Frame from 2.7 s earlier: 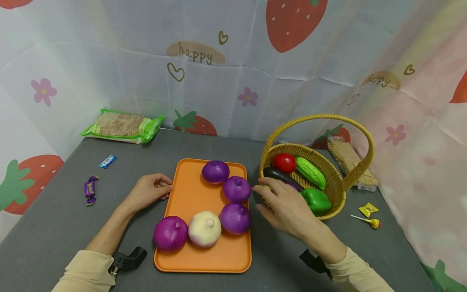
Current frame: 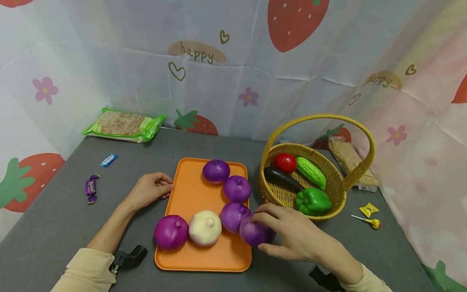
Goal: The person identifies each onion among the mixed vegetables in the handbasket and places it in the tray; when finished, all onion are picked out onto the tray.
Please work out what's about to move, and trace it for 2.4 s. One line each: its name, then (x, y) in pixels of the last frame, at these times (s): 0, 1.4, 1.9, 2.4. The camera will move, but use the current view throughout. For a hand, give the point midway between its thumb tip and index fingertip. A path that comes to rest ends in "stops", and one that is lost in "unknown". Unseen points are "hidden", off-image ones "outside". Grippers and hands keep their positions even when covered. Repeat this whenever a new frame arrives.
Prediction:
dark purple onion: (255, 230) (233, 229) stops
right hand: (250, 227) (232, 228) stops

